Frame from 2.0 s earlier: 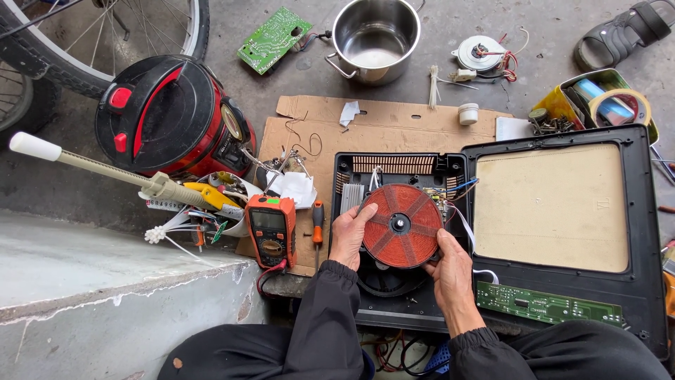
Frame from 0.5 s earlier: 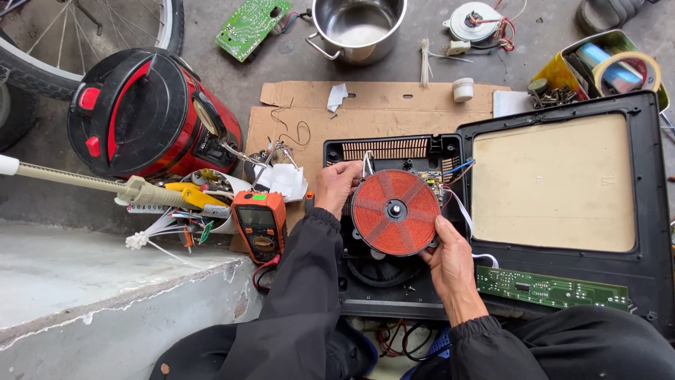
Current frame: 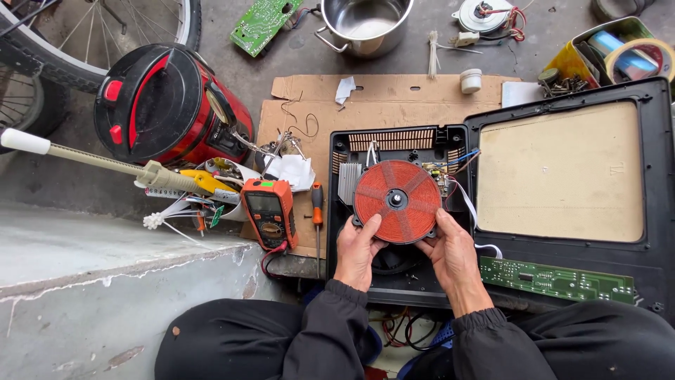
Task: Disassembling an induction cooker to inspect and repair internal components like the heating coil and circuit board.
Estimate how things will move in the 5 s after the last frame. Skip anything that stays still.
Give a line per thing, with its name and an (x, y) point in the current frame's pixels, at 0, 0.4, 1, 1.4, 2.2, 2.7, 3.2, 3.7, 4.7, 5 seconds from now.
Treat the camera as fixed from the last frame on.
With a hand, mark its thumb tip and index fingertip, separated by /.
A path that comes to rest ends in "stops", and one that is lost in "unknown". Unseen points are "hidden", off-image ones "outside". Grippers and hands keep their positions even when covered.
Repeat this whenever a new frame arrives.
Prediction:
round copper induction coil: (397, 201) (394, 197) (394, 195) (392, 194) (392, 192) (351, 151) (346, 154) stops
left hand: (379, 217)/(372, 210) (376, 215)/(369, 210) (376, 214)/(369, 208) (374, 211)/(367, 204) (373, 208)/(368, 200) (330, 176)/(336, 174) (323, 180)/(332, 176) (321, 182)/(333, 177) (320, 185)/(332, 180) (323, 188)/(333, 181)
right hand: (440, 208)/(433, 202) (440, 216)/(436, 209) (436, 214)/(436, 207) (425, 222)/(430, 206) (427, 216)/(431, 203) (452, 209)/(445, 204) (448, 212)/(442, 206) (445, 213)/(441, 208) stops

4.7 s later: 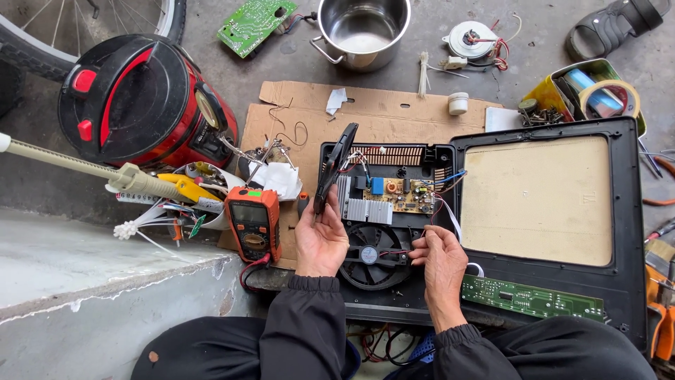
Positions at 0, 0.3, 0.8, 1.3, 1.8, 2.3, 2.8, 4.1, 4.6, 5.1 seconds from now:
round copper induction coil: (334, 167) (334, 168) (332, 169) (325, 165) (329, 161) (335, 168) (318, 180) (345, 197) (350, 213) (341, 215)
left hand: (309, 197)/(321, 192) (312, 200)/(323, 193) (312, 201)/(324, 194) (309, 200)/(324, 187) (311, 194)/(323, 182) (308, 196)/(320, 188) (298, 207)/(309, 194) (303, 209)/(317, 204) (316, 219)/(325, 217) (297, 249)/(304, 245)
right hand: (430, 233)/(426, 228) (430, 234)/(426, 228) (428, 232)/(425, 226) (457, 262)/(454, 253) (449, 285)/(457, 274) (454, 275)/(455, 273) (460, 279)/(463, 269) (463, 289)/(464, 286) (456, 292)/(460, 289) (451, 297)/(460, 289)

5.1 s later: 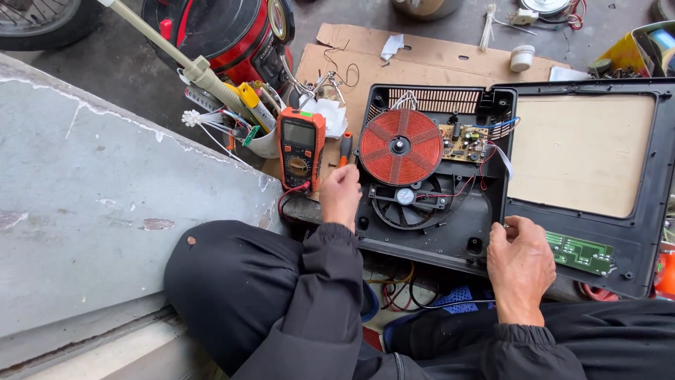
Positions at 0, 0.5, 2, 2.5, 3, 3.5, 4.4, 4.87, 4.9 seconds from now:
round copper induction coil: (400, 147) (400, 147) (400, 147) (400, 147) (400, 147) (422, 144) (403, 117) (388, 65) (388, 63)
magnifying glass on a stand with clips: (283, 47) (283, 47) (276, 26) (276, 14) outside outside outside outside outside
left hand: (353, 169)/(359, 171) (356, 213)/(354, 213) (307, 32)/outside outside outside (429, 94)/(410, 97) (396, 92)/(380, 108) (381, 36)/(384, 30) (379, 32)/(384, 26)
right hand: (498, 228)/(507, 226) outside outside (642, 137)/(636, 127) (630, 96)/(667, 41) outside/(638, 113) outside outside outside

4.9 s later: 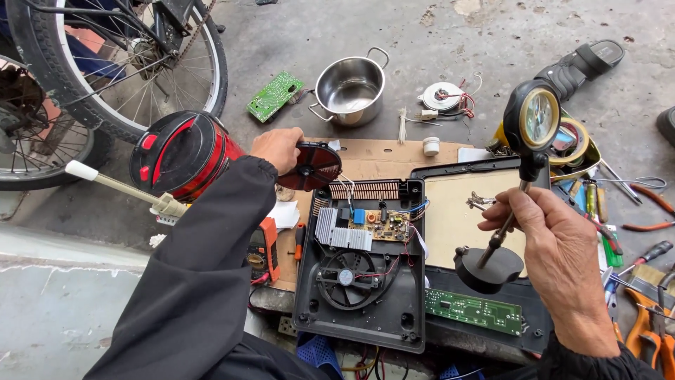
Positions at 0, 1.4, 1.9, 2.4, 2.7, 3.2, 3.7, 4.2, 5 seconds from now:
round copper induction coil: (310, 167) (326, 156) (313, 158) stops
magnifying glass on a stand with clips: (526, 171) (548, 205) (582, 241) (621, 282) (623, 288) (636, 240) (605, 236) (614, 226) (586, 215)
left hand: (292, 150)/(296, 144) (306, 138)/(308, 127) (425, 355)/(429, 366) (388, 326)/(406, 331) (393, 322)/(411, 331) (398, 323)/(415, 317) (392, 322)/(414, 322) (388, 272)/(389, 270) (399, 235)/(395, 235)
right hand: (512, 195)/(493, 199) (546, 219)/(532, 216) unknown

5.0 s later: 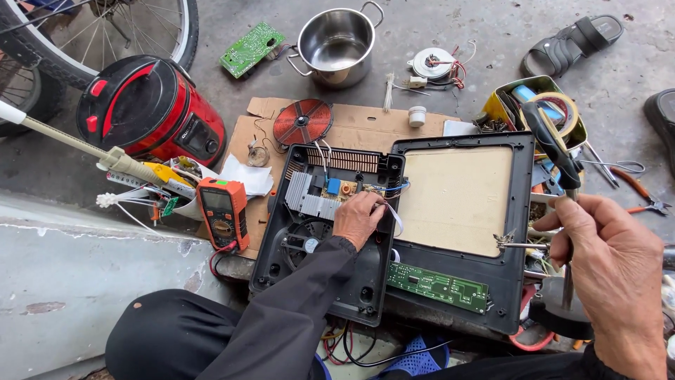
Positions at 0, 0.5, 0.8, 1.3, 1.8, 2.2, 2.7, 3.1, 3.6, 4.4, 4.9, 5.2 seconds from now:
magnifying glass on a stand with clips: (571, 188) (561, 182) (562, 181) (562, 182) (564, 182) (515, 188) (546, 191) (420, 195) (365, 222) (400, 195) (347, 177) (363, 191)
black cooker base with fan and circuit board: (332, 227) (332, 227) (332, 227) (332, 227) (332, 227) (330, 232) (312, 242) (290, 263) (277, 265) (290, 260) (314, 258) (317, 260)
black cooker lid with beige panel: (456, 222) (456, 222) (456, 222) (456, 222) (456, 222) (456, 222) (456, 222) (456, 222) (456, 222) (456, 222) (421, 218) (411, 214)
left hand: (382, 206)/(378, 205) (378, 204)/(376, 203) (376, 205)/(377, 202) (378, 205)/(378, 202) (435, 248)/(442, 228) (344, 310)/(346, 308) (293, 319)/(303, 328) (234, 343)/(249, 343) (225, 345)/(243, 342) (247, 341)/(263, 338) (271, 334)/(283, 335) (265, 330)/(279, 331)
right hand: (566, 207)/(551, 209) (555, 199)/(541, 204) (557, 198)/(544, 201) (560, 199)/(544, 201) (556, 200)/(547, 202) (512, 205)/(501, 211) (547, 192)/(516, 180) (427, 213)/(421, 197) (373, 237)/(372, 228) (401, 220)/(408, 206) (352, 188)/(362, 192) (372, 201)/(384, 203)

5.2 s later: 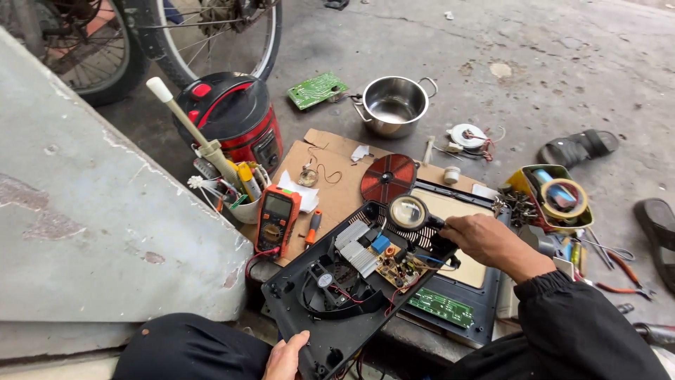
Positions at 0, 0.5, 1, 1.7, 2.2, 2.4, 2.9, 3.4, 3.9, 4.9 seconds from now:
magnifying glass on a stand with clips: (437, 223) (461, 267) (464, 253) (432, 277) stops
black cooker lid with beige panel: (451, 259) (467, 255) (472, 249) stops
left hand: (300, 334)/(309, 340) (289, 316)/(306, 307) (302, 330)/(266, 301) (303, 328)/(270, 298) (303, 329)/(269, 301) (303, 329)/(269, 301) (305, 333)/(270, 302) stops
right hand: (446, 232)/(452, 237) (472, 282)/(479, 285) (468, 268)/(480, 274) (447, 282)/(450, 279) (451, 278)/(451, 274) stops

